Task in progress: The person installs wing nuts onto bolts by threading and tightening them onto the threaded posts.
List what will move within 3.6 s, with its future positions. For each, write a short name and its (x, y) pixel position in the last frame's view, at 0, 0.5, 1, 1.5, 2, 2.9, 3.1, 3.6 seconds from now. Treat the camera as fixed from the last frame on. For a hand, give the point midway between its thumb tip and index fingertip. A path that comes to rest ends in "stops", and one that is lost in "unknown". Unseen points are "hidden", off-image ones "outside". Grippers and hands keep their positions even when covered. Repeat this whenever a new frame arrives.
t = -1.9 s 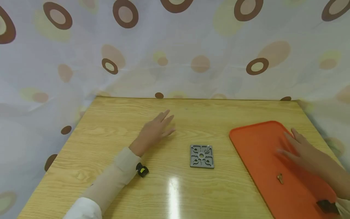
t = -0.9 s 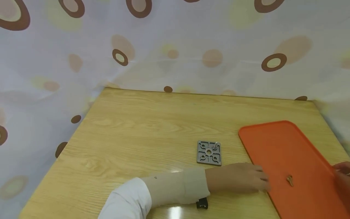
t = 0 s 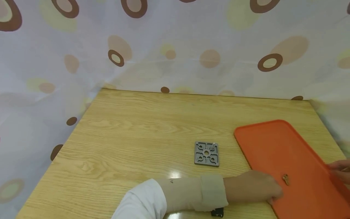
orange plastic tray: (288, 170) (280, 160) (270, 150) (265, 147) (256, 140) (240, 129) (237, 128) (230, 125)
left hand: (270, 199) (266, 188) (266, 180) (264, 176) (261, 169) (259, 160) (259, 158) (256, 155)

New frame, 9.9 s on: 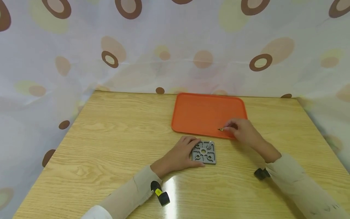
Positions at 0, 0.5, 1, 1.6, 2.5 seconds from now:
brass wing nut: (221, 129) (212, 137) (211, 141) stops
right hand: (226, 128) (219, 136) (218, 139) stops

